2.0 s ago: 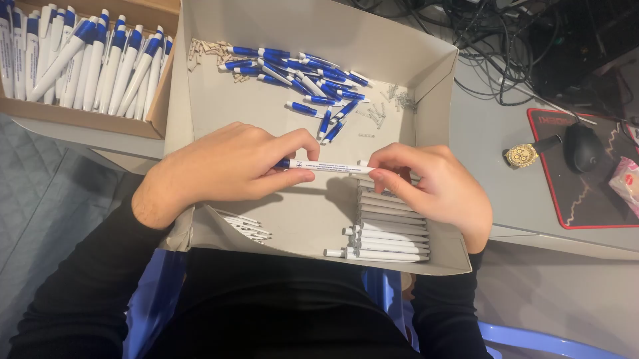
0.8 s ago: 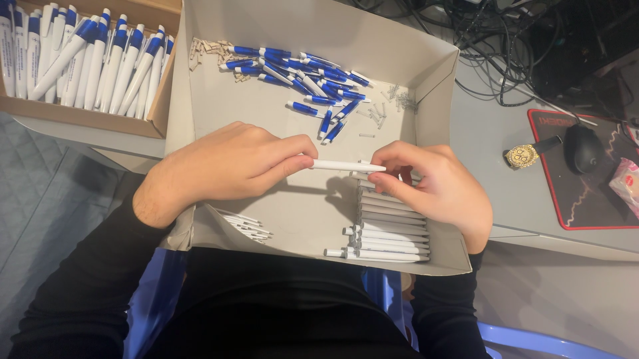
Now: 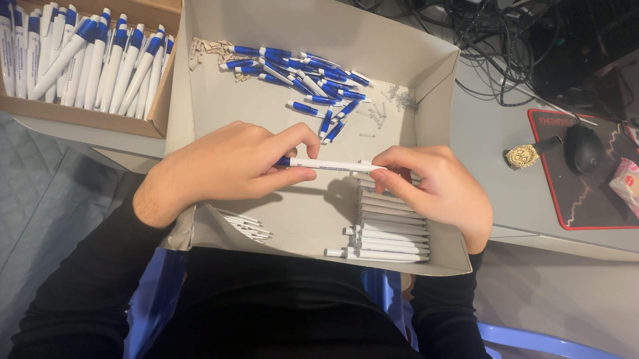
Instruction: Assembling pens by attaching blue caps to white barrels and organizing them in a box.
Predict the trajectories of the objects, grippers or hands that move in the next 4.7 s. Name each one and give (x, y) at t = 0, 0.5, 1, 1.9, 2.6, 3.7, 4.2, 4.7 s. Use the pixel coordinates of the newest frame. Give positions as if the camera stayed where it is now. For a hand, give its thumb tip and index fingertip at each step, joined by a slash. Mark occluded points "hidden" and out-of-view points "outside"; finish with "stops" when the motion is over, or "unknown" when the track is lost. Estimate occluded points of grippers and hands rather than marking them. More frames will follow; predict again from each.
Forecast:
right hand: (380, 170)/(366, 176) (384, 165)/(375, 189) (378, 175)/(367, 170) (381, 172)/(367, 176) (383, 169)/(373, 185) (378, 176)/(369, 175) (379, 169)/(368, 182) (379, 174)/(365, 179)

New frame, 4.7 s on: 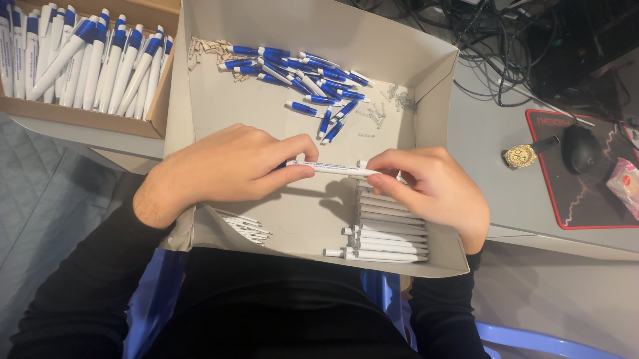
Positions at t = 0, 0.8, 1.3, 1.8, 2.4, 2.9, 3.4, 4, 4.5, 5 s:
white pen with blue cap: (321, 168) (322, 170) (322, 170) (321, 170) (321, 170) (322, 171) (335, 142) (335, 139) (181, 27) (82, 26)
left hand: (308, 173)/(310, 166) (308, 178)/(316, 171) (307, 181)/(313, 164) (308, 172)/(318, 170) (306, 181)/(311, 169) (306, 171)/(324, 169) (301, 148)/(316, 139) (300, 144)/(313, 129) outside outside/(77, 2)
right hand: (378, 173)/(364, 179) (376, 175)/(363, 176) (376, 171)/(365, 182) (376, 179)/(365, 178) (376, 173)/(362, 180) (376, 173)/(365, 187) (386, 151)/(384, 169) (389, 150)/(393, 178) (383, 171)/(379, 175) (386, 173)/(374, 173)

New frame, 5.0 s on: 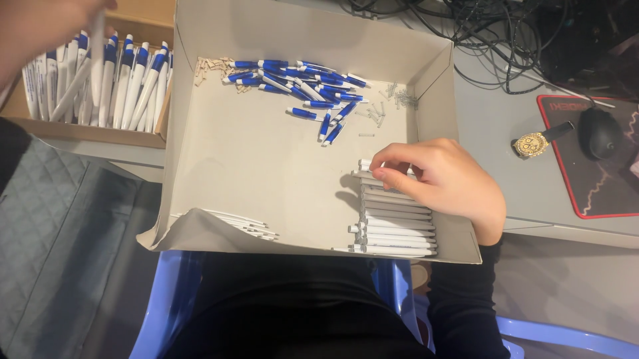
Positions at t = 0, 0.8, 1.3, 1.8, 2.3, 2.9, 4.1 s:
white pen with blue cap: (97, 50) (122, 96) (123, 86) (123, 76) stops
left hand: (103, 18)/(91, 27) (137, 45)/(113, 52) (193, 38)/(174, 45) (241, 215)/(233, 200) (224, 205)/(228, 200) (239, 209)/(237, 211) (316, 125)/(327, 122)
right hand: (385, 171)/(373, 172) (386, 175)/(378, 183) (385, 178)/(377, 186) (387, 179)/(376, 184) (389, 174)/(378, 184) (388, 151)/(380, 158) (368, 135)/(368, 131)

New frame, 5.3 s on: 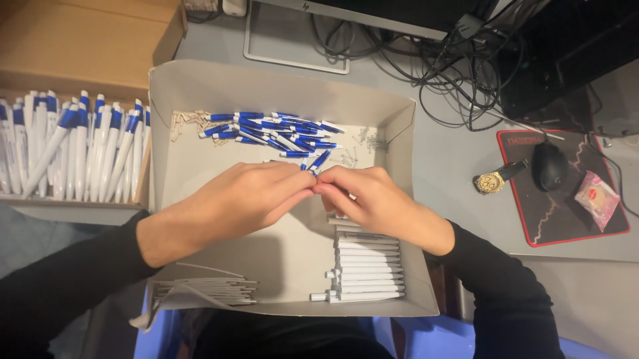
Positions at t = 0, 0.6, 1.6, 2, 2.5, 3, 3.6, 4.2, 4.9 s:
thin white ink refill: hidden (280, 183) (298, 193) (307, 198) (309, 194) (311, 199) (306, 198) hidden hidden
small metal spring: hidden (292, 183) (307, 194) hidden hidden hidden hidden hidden hidden
white pen barrel: hidden (357, 205) (343, 197) (336, 206) (338, 202) (334, 203) stops
left hand: (300, 194)/(315, 183) (272, 185)/(272, 186) (284, 194)/(283, 197) (291, 201)/(291, 204) (285, 189)/(273, 199) (299, 195)/(280, 199) (311, 221)/(301, 184) (209, 119)/(208, 123) (221, 137)/(214, 140)
right hand: (323, 186)/(316, 194) (352, 212)/(347, 203) (337, 198)/(330, 193) (331, 205)/(319, 200) (334, 205)/(329, 195) (330, 206)/(326, 196) (331, 207)/(329, 199) (334, 207)/(329, 200) (330, 210)/(327, 204)

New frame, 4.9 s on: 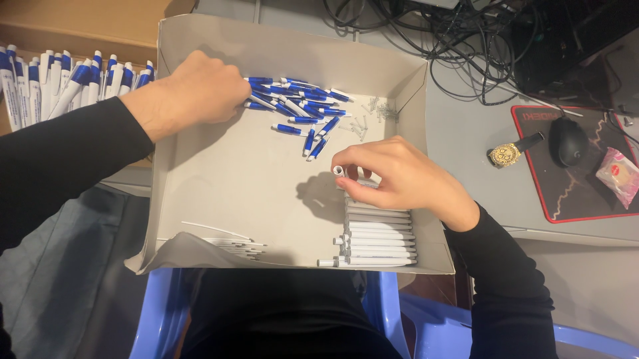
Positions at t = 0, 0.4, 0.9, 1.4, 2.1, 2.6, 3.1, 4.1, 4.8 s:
left hand: (226, 98)/(218, 102) (227, 103)/(218, 106) (284, 122)/(275, 116) (291, 137)/(294, 151) (298, 144)/(296, 165) (305, 150)/(303, 163) (314, 154)/(305, 158) (297, 141)/(299, 155) (320, 162)/(302, 154)
right hand: (341, 178)/(339, 171) (341, 176)/(338, 171) (342, 175)/(339, 171) (339, 175)/(335, 167) (340, 173)/(358, 175) (342, 171)/(357, 176) (340, 169)/(332, 158) (342, 169)/(351, 169) (340, 173)/(346, 170)

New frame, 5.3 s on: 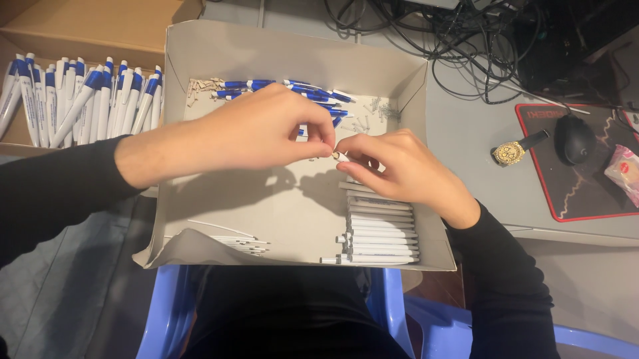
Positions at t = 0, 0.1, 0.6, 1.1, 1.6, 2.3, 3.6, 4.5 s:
white pen barrel: (345, 160) (346, 159) (349, 157) (352, 162) (350, 164) (351, 164) (348, 171) (322, 150)
blue pen cap: (300, 132) (300, 132) (300, 132) (300, 132) (297, 131) (297, 152) (299, 174) (230, 157)
left hand: (328, 147)/(325, 158) (329, 147)/(324, 159) (297, 103)/(293, 114) (280, 132)/(284, 120) (280, 130)/(285, 117) (286, 155)/(271, 155) (312, 176)/(311, 165) (264, 147)/(265, 160)
right hand: (343, 165)/(339, 156) (343, 164)/(340, 155) (344, 162)/(344, 155) (348, 164)/(334, 160) (347, 165)/(334, 161) (346, 164)/(333, 162) (338, 177)/(328, 163) (374, 170)/(368, 153)

